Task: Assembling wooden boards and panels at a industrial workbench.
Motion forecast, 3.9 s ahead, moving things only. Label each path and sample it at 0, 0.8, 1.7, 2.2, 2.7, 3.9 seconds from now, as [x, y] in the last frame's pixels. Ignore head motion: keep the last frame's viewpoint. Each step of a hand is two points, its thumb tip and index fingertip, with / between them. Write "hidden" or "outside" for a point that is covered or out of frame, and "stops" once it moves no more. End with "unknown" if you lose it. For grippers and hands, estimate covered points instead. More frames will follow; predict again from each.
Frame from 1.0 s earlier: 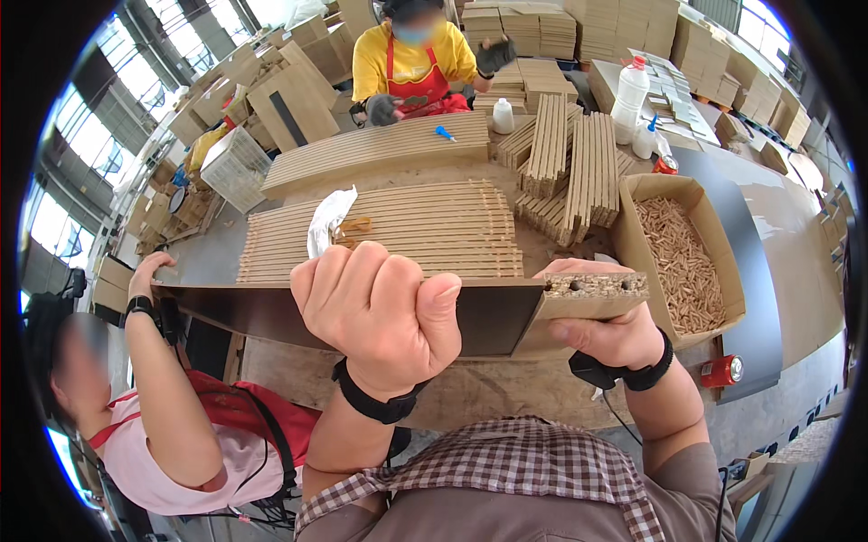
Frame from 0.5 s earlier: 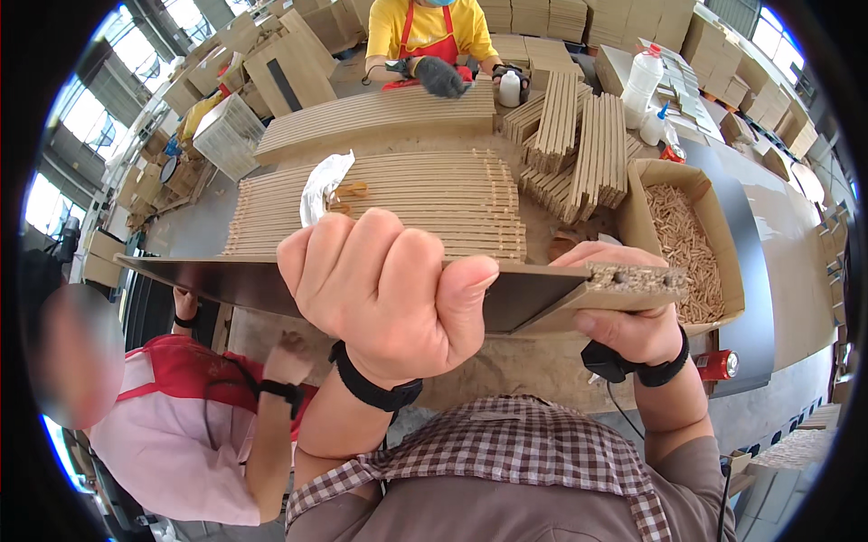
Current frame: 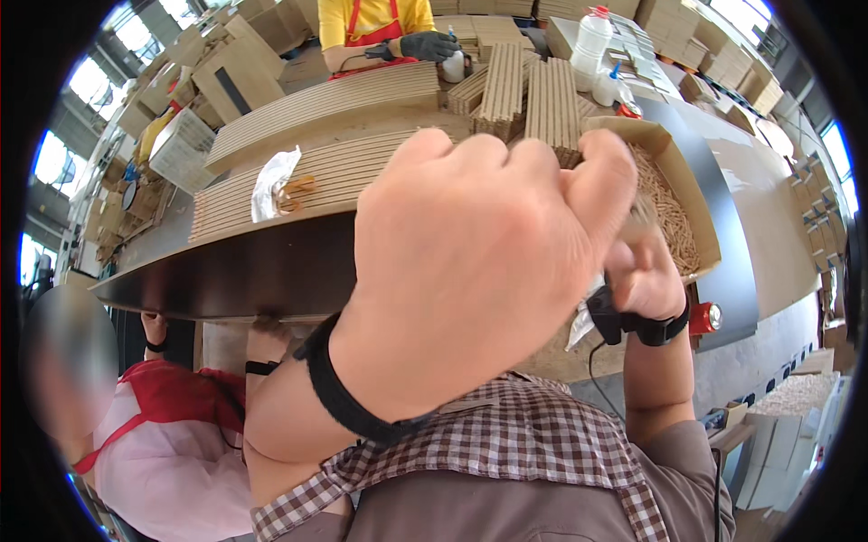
long dark panel with wooden edging: [332, 267] [305, 247] [316, 212] [322, 203] [315, 210] [162, 288]
white wiping cloth: [585, 320] [571, 293] [543, 315] [555, 317] [547, 303] hidden
left hand: [596, 249]/[542, 180] [578, 201]/[550, 160] [536, 173]/[532, 164] [545, 157]/[544, 149] [510, 153]/[500, 123] [426, 267]/[319, 279]
right hand: [600, 273]/[565, 196] [613, 288]/[605, 281] [478, 320]/[476, 300] [577, 287]/[579, 286] [500, 280]/[499, 260] [489, 346]/[475, 327]

